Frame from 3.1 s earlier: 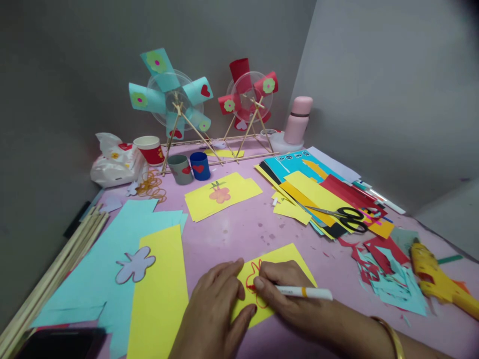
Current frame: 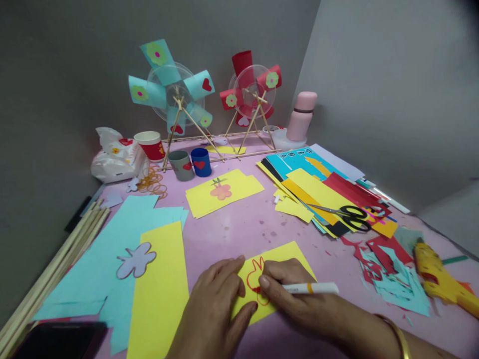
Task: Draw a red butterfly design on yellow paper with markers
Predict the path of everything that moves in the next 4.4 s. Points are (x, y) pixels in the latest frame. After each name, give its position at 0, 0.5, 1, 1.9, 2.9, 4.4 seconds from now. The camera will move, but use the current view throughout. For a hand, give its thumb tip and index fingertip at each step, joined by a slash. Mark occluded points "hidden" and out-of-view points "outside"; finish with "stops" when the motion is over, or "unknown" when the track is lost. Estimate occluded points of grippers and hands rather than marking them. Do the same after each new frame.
white marker with red tip: (297, 288) (296, 287) (306, 266) (311, 272) (323, 271) (308, 287)
left hand: (248, 299)/(246, 295) (248, 300)/(246, 296) (247, 299)/(243, 299) (248, 301)/(250, 275) stops
right hand: (258, 280)/(275, 298) (257, 280)/(275, 298) (273, 251)/(278, 278) (277, 253)/(284, 277) (288, 252)/(297, 281) (275, 270)/(289, 290)

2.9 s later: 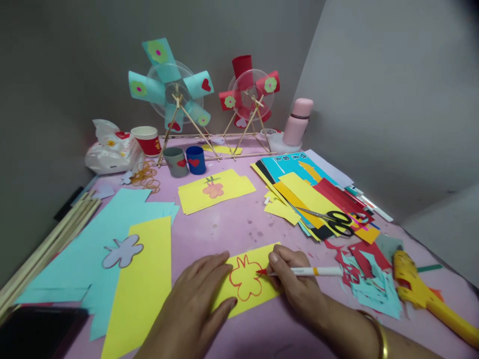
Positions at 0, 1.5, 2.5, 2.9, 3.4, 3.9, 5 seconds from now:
white marker with red tip: (301, 271) (285, 286) (284, 287) (283, 286) (283, 287) (283, 287) (278, 289)
right hand: (269, 252)/(277, 281) (256, 269)/(267, 288) (254, 270)/(267, 289) (254, 268)/(269, 289) (254, 270)/(267, 289) (253, 270)/(266, 289) (250, 274)/(264, 292)

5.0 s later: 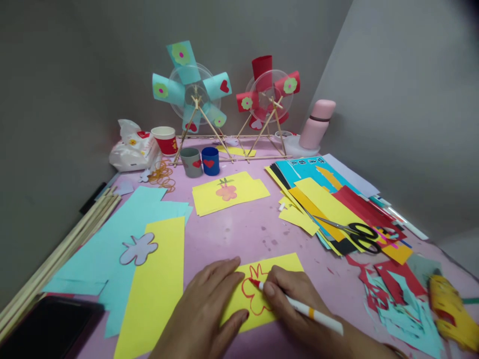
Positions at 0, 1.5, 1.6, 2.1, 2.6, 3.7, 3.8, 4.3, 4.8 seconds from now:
right hand: (265, 285)/(280, 306) (258, 295)/(280, 315) (259, 295)/(281, 314) (264, 291)/(283, 313) (269, 287)/(284, 312) (265, 285)/(280, 306) (264, 285)/(280, 307) (260, 290)/(278, 310) (264, 289)/(281, 311)

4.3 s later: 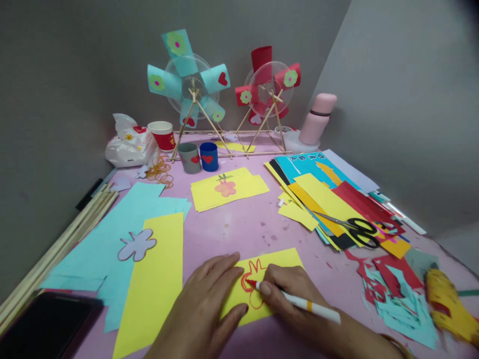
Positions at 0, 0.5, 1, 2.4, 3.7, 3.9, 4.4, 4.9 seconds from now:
white marker with red tip: (294, 300) (297, 298) (301, 295) (304, 294) (296, 299) (297, 298) (303, 295) (303, 291)
right hand: (259, 285)/(277, 304) (263, 283)/(280, 305) (269, 278)/(284, 302) (272, 273)/(283, 296) (261, 282)/(278, 302) (263, 282)/(280, 303) (270, 278)/(285, 302) (271, 272)/(285, 295)

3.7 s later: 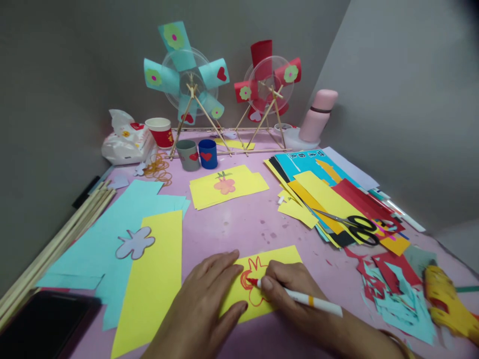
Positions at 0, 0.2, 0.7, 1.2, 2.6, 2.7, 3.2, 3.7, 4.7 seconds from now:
white marker with red tip: (296, 296) (297, 295) (303, 293) (303, 289) (303, 289) (301, 289) (300, 291) (304, 288) (315, 285)
right hand: (260, 279)/(277, 299) (263, 280)/(279, 301) (269, 276)/(284, 299) (271, 269)/(284, 292) (270, 270)/(283, 293) (269, 270)/(283, 292) (267, 276)/(285, 297) (273, 269)/(283, 294) (282, 263)/(294, 288)

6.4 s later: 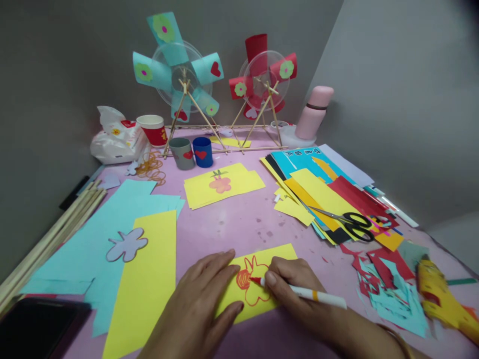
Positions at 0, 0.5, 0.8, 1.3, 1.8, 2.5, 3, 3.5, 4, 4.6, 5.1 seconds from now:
white marker with red tip: (299, 291) (306, 286) (302, 286) (301, 289) (315, 282) (307, 288) (303, 289) (303, 286) (308, 284) (315, 282) (317, 284)
right hand: (264, 275)/(282, 297) (273, 267)/(280, 292) (270, 268)/(280, 291) (267, 271)/(280, 295) (281, 260)/(292, 286) (276, 269)/(290, 293) (272, 269)/(286, 293) (273, 266)/(286, 289) (278, 261)/(291, 286) (282, 259)/(292, 284) (284, 262)/(300, 288)

